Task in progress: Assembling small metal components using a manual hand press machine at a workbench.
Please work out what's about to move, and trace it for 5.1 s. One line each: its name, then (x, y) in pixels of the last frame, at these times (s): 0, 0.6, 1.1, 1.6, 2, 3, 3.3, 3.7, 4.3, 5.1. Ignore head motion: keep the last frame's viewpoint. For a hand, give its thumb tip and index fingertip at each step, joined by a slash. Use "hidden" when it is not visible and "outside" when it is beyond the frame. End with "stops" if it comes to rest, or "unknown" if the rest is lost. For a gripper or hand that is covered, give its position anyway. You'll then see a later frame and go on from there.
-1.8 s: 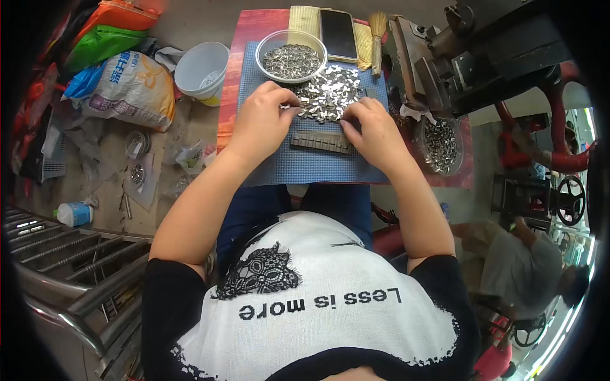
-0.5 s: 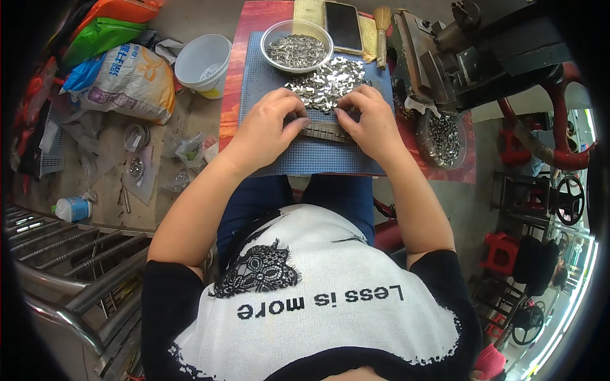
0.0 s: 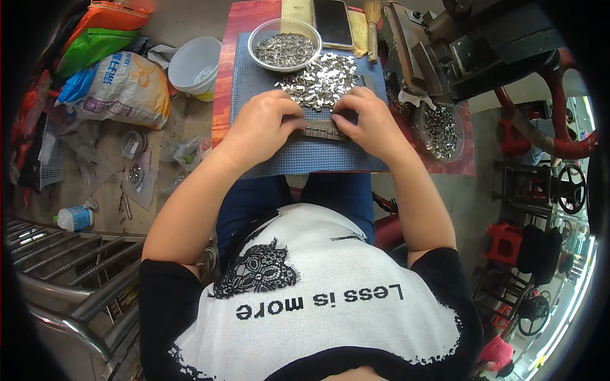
left hand: (299, 129)/(298, 122) (296, 109)/(295, 103) (293, 111)/(290, 104) (307, 128)/(304, 118) (297, 137)/(294, 123) (294, 66)/(303, 47) (302, 62)/(301, 60) (274, 52)/(277, 49) (289, 49)/(291, 41) (288, 43)/(291, 32)
right hand: (338, 116)/(340, 108) (328, 131)/(328, 126) (333, 112)/(337, 103) (321, 126)/(322, 122) (320, 133)/(323, 124) (360, 104)/(367, 106) (349, 90)/(356, 92) (338, 74)/(346, 77) (294, 38)/(300, 42) (281, 26)/(289, 35)

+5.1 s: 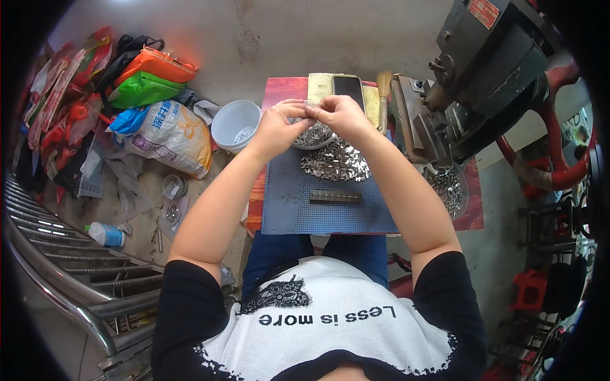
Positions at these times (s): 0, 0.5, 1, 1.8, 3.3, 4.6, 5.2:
slotted metal jig bar: (335, 197) (335, 197) (335, 197) (313, 194) (322, 194) (332, 196) (338, 197)
bunch of small metal pins: (308, 109) (302, 112) (305, 115) (313, 186) (335, 188) (359, 187) hidden
left hand: (312, 123)/(315, 113) (311, 122)/(302, 119) (312, 125)/(302, 115) (319, 199)/(309, 188) (319, 200)/(308, 190) (317, 200)/(308, 190) (322, 200)/(314, 190)
right hand: (307, 108)/(314, 114) (308, 112)/(312, 116) (307, 115)/(313, 118) (315, 187)/(320, 180) (337, 190)/(341, 184) (359, 187)/(363, 183) (381, 168)/(391, 165)

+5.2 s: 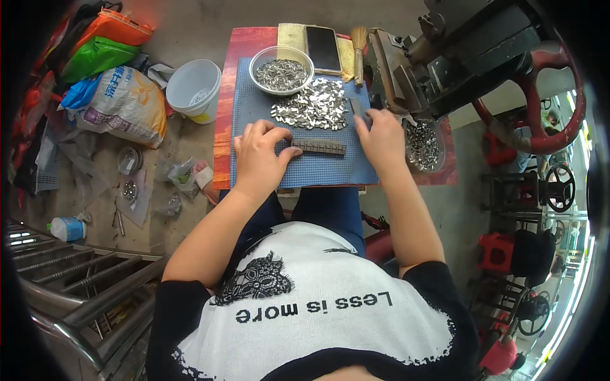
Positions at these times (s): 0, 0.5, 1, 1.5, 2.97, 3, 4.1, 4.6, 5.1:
slotted metal jig bar: (315, 146) (311, 146) (309, 149) (394, 93) (394, 84) (393, 83) (392, 66) (395, 69) (398, 87)
flat metal cover strip: (358, 111) (322, 143) (313, 144) (419, 92) (427, 89) (425, 88) hidden hidden (413, 85)
red press handwheel: (526, 95) (526, 95) (526, 95) (526, 95) (538, 82) (538, 81) (527, 71) (527, 69) (532, 73)
left hand: (296, 151)/(287, 140) (289, 142)/(288, 138) (293, 148)/(289, 140) (374, 117)/(363, 57) (410, 113)/(385, 50) (411, 113)/(387, 49) (408, 91)/(382, 31) (411, 92)/(387, 32) (413, 117)/(387, 48)
right hand: (358, 118)/(368, 115) (333, 148)/(331, 134) (327, 155)/(325, 140) (404, 102)/(412, 95) (509, 126)/(513, 131) (509, 122)/(512, 126) (559, 111)/(558, 113) (526, 127)/(529, 128) (520, 126)/(522, 129)

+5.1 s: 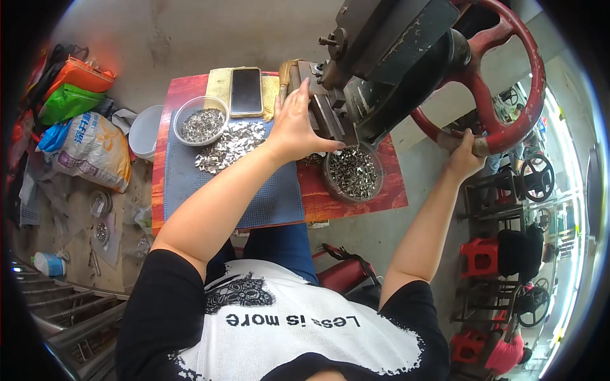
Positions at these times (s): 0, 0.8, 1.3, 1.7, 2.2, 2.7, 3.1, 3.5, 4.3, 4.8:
slotted metal jig bar: (323, 117) (354, 131) (365, 150) (332, 143) (222, 194) stops
flat metal cover strip: (326, 113) (345, 124) (299, 156) (267, 149) stops
red press handwheel: (472, 65) (431, 103) stops
left hand: (337, 146)/(302, 79) (351, 163)/(346, 82) (298, 179)/(289, 118) (275, 168)/(269, 138) (221, 201)/(217, 187) (235, 175)/(234, 169) (245, 173)/(244, 167) (244, 169)/(242, 163) (234, 178)/(237, 173) (214, 177)/(212, 170)
right hand: (469, 128)/(473, 131) (359, 134)/(357, 130) (370, 153)/(368, 155) (329, 165)/(328, 157) (253, 169)/(258, 162) (261, 171)/(267, 166) (273, 174)/(276, 171) (267, 180)/(269, 173) (255, 173)/(256, 167) (252, 173)/(256, 170)

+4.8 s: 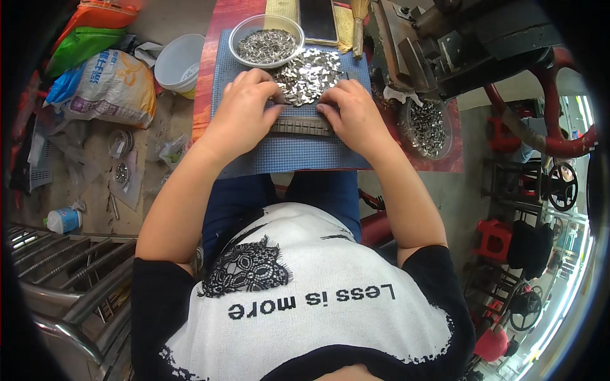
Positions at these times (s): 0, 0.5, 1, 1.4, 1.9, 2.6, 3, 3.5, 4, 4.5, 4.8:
slotted metal jig bar: (301, 126) (301, 126) (291, 126) (296, 127) (296, 127) (296, 127) (296, 127) (296, 127) (296, 127) (296, 127) (285, 128)
left hand: (277, 107)/(275, 98) (266, 110)/(265, 102) (274, 127)/(272, 120) (268, 128)/(269, 120) (297, 104)/(297, 95) (279, 125)/(277, 119) (294, 102)/(292, 97) (276, 110)/(278, 102) (288, 127)/(286, 119) (281, 131)/(278, 114) (275, 136)/(270, 120)
right hand: (322, 107)/(326, 104) (325, 111)/(327, 105) (326, 128)/(326, 118) (327, 125)/(327, 118) (321, 116)/(322, 106) (317, 104)/(317, 98) (321, 108)/(321, 101) (310, 131)/(314, 121) (314, 102)/(315, 95) (302, 127)/(305, 122) (310, 122)/(308, 118)

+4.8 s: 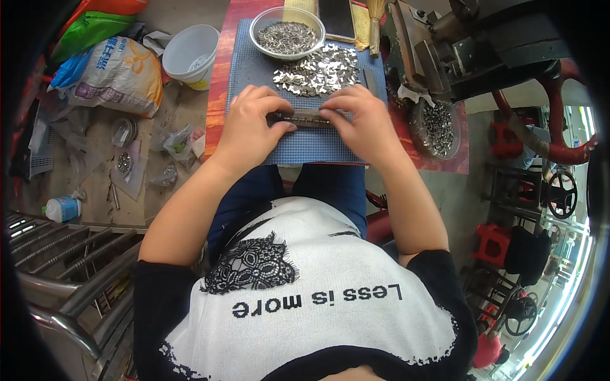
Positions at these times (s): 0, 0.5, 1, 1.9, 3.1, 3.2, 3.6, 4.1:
left hand: (291, 127)/(287, 111) (276, 37)/(278, 19) (262, 39)/(265, 34) (274, 44)/(275, 38) (278, 38)/(285, 32) (277, 37)/(284, 30) (280, 34)/(279, 32) (281, 33)/(274, 30)
right hand: (328, 115)/(325, 111) (348, 105)/(351, 104) (339, 109)/(341, 106) (282, 34)/(292, 32) (273, 31)/(281, 31) (272, 29)/(283, 31) (277, 22)/(286, 22) (278, 21)/(285, 23)

